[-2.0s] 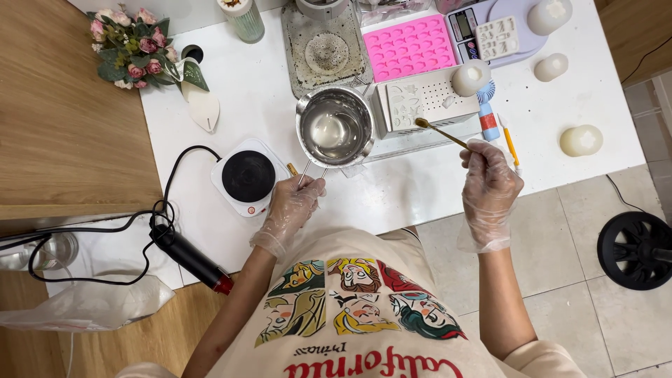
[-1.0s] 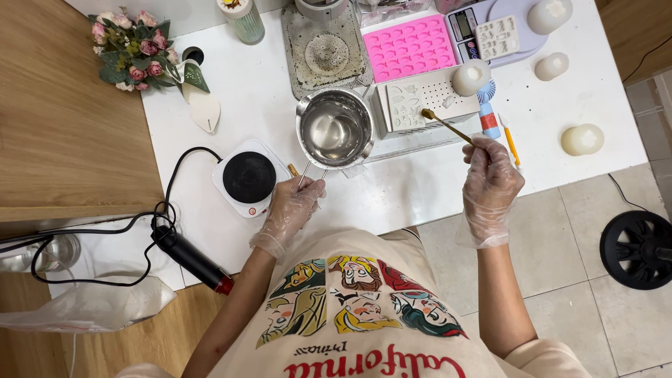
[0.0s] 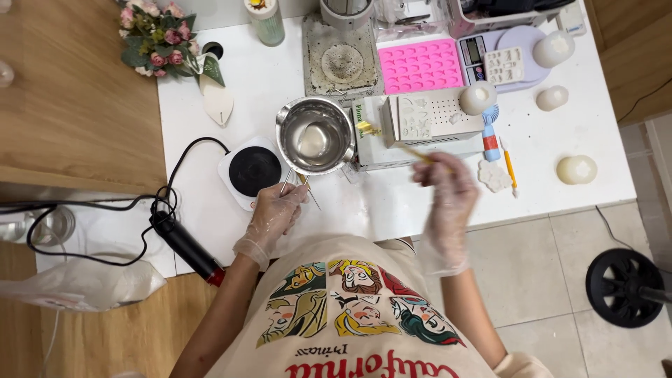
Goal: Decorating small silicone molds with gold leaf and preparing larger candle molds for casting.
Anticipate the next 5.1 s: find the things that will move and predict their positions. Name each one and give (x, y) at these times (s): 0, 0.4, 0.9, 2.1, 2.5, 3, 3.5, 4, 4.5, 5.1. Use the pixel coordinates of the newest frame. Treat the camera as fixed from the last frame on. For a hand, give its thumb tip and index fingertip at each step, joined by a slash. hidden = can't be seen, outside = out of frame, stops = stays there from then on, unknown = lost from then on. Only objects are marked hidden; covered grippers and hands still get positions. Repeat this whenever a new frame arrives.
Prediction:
steel melting pot with wire handle: (315, 136) (278, 159) (234, 174) (258, 167) stops
long gold spoon: (399, 146) (318, 171) (273, 168) stops
white silicone mold with bow-shaped cavities: (504, 65) (504, 65) (504, 65) (504, 65) (504, 65) (504, 65) (507, 74) (633, 131) (542, 248) (588, 360)
left hand: (306, 185)/(304, 204) (282, 207)/(284, 221) (246, 211)/(249, 226) (199, 188)/(168, 176) (327, 156)/(316, 137) (437, 154)/(440, 137) (452, 159)/(457, 143) (531, 123)/(526, 98) (519, 231)/(513, 219) (597, 343)/(587, 308)
right hand: (438, 163)/(432, 154) (330, 184)/(327, 166) (358, 213)/(355, 195) (432, 225)/(433, 213) (481, 209)/(482, 198) (516, 94)/(534, 79) (501, 82)/(517, 69) (652, 132)/(657, 103) (595, 233)/(584, 194) (629, 308)/(634, 268)

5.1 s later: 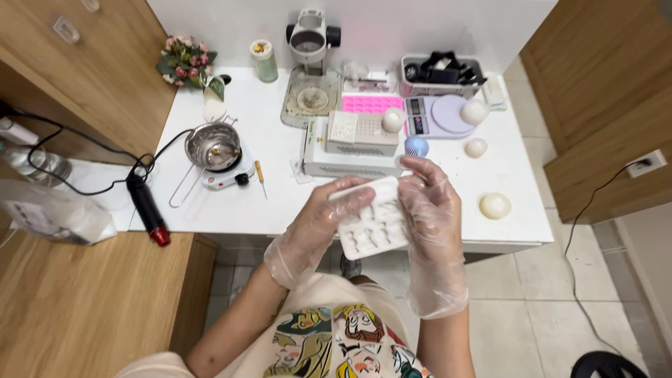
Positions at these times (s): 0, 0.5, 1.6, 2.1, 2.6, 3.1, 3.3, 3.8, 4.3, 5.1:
white silicone mold with bow-shaped cavities: (371, 218) (359, 205) (259, 198) (268, 170) (290, 170) (265, 173) (250, 178) (234, 175) (228, 172) (225, 177)
yellow tool with white silicone tips: (426, 187) (426, 187) (426, 187) (443, 170) (326, 157) (254, 131) (225, 136) (213, 138) (205, 130) (215, 127)
left hand: (368, 195)/(378, 188) (352, 176)/(360, 177) (251, 192)/(254, 181) (265, 169)/(262, 141) (291, 173)/(280, 136) (264, 170)/(250, 133) (220, 157)/(228, 143) (206, 159)/(223, 158) (204, 154)/(222, 155) (202, 153)/(218, 159)
right hand: (403, 186)/(408, 161) (385, 179)/(388, 159) (435, 199)/(446, 199) (445, 184)/(454, 184) (379, 166)/(374, 139) (317, 140)/(305, 137) (269, 151)/(275, 143) (254, 151)/(262, 151) (256, 146)/(263, 143) (251, 146)/(253, 145)

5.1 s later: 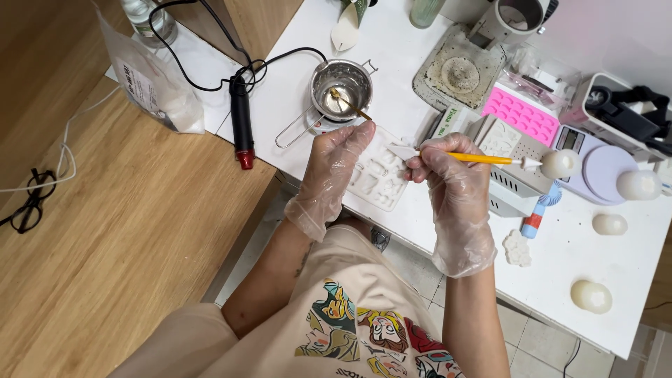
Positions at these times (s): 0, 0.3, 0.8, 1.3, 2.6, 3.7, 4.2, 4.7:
white silicone mold with bow-shaped cavities: (377, 169) (373, 144) (374, 116) (382, 104) (339, 104) (340, 114) (338, 115) (334, 113)
yellow tool with white silicone tips: (469, 158) (460, 128) (449, 94) (446, 122) (380, 136) (395, 142) (390, 136) (388, 131)
left hand: (368, 125)/(376, 138) (360, 101)/(370, 110) (358, 74)/(367, 90) (359, 64)/(373, 81) (338, 63)/(346, 83) (340, 72)/(344, 91) stops
right hand: (431, 151)/(435, 153) (427, 122)/(429, 122) (417, 92)/(423, 93) (412, 113)/(421, 110) (362, 111)/(368, 111) (369, 120)/(376, 121) (366, 115)/(373, 114) (365, 109)/(370, 109)

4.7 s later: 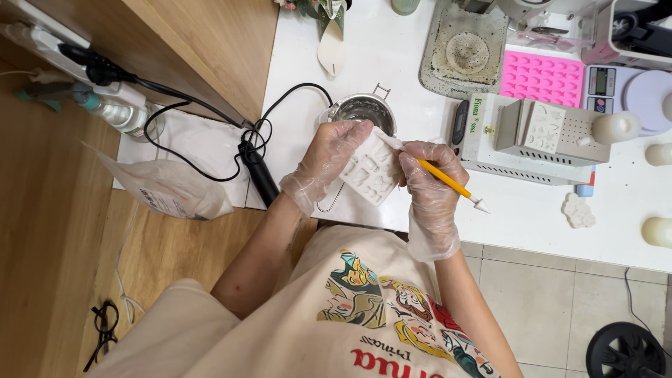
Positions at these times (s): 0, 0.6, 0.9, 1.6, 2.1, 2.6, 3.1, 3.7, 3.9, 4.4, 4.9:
white silicone mold with bow-shaped cavities: (371, 166) (362, 159) (352, 155) (350, 158) (349, 150) (362, 144) (380, 150) (383, 148) (382, 149) (372, 154) (363, 157)
yellow tool with white silicone tips: (438, 174) (437, 148) (431, 143) (435, 141) (438, 129) (436, 146) (430, 161) (431, 161) (427, 160) (437, 138) (436, 136)
left hand: (368, 125)/(377, 139) (369, 115)/(375, 132) (369, 113)/(371, 132) (386, 128)/(373, 143) (375, 116)/(366, 134) (373, 107)/(376, 124) (375, 117)/(384, 114) (374, 114)/(384, 116) (372, 115)/(383, 116) (365, 112)/(381, 115) (364, 114)/(381, 118)
right hand: (405, 157)/(412, 157) (404, 140)/(409, 137) (400, 137)/(404, 135) (404, 137)/(407, 136) (411, 122)/(415, 121) (405, 138)/(412, 135) (400, 142)/(406, 144) (405, 136)/(413, 144) (399, 138)/(408, 146) (414, 125)/(420, 128) (406, 128)/(412, 127)

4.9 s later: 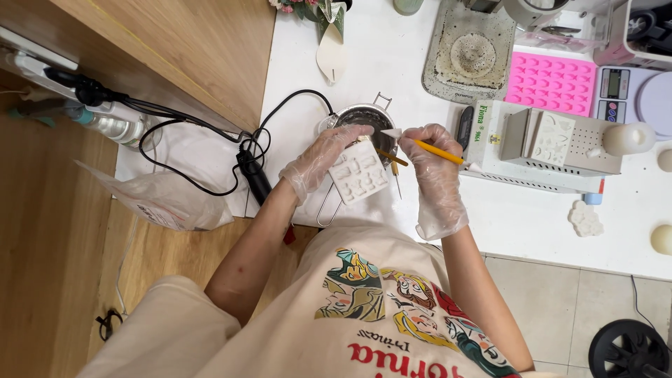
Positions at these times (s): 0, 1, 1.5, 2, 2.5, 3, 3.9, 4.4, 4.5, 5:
white silicone mold with bow-shaped cavities: (357, 170) (283, 137) (388, 143) (390, 151) (388, 152) (376, 156) (364, 159) (380, 155) (381, 158) (409, 141)
yellow tool with white silicone tips: (432, 149) (456, 146) (435, 175) (444, 163) (444, 160) (427, 153) (432, 143) (444, 140) (454, 132) (477, 147)
left hand: (356, 127)/(375, 129) (249, 99)/(281, 104) (352, 116)/(382, 122) (359, 117)/(382, 125) (360, 121)/(382, 128) (350, 123)/(372, 130) (353, 124)/(371, 120) (362, 121)/(379, 120) (366, 124)/(381, 123) (374, 112)/(390, 106)
right hand: (401, 140)/(406, 140) (427, 136)/(432, 131) (408, 157)/(416, 160) (417, 152)/(427, 158) (419, 146)/(426, 153) (405, 138)/(409, 144) (405, 134)/(405, 132) (415, 138)/(415, 133) (434, 124)/(423, 131) (461, 125)/(444, 121)

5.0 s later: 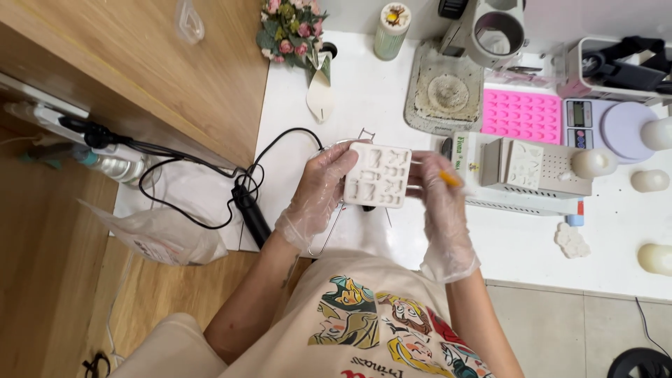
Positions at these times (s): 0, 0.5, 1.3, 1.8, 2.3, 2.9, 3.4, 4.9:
white silicone mold with bow-shaped cavities: (377, 175) (414, 179) (461, 202) (407, 236) (424, 239) stops
yellow tool with white silicone tips: (447, 178) (452, 186) (486, 206) (425, 237) (422, 220) (365, 215) (359, 214) (366, 208)
left hand: (354, 152)/(369, 146) (380, 174)/(384, 130) (388, 178)/(385, 138) (349, 179)/(348, 152) (349, 192)/(346, 144) (337, 199)/(343, 162) (339, 204)/(340, 167) (318, 205)/(343, 167)
right hand: (432, 160)/(417, 157) (427, 169)/(420, 166) (465, 188)/(462, 177) (418, 227)/(411, 223) (414, 208)/(418, 195) (361, 219)/(355, 202) (354, 219)/(352, 204) (360, 213)/(360, 198)

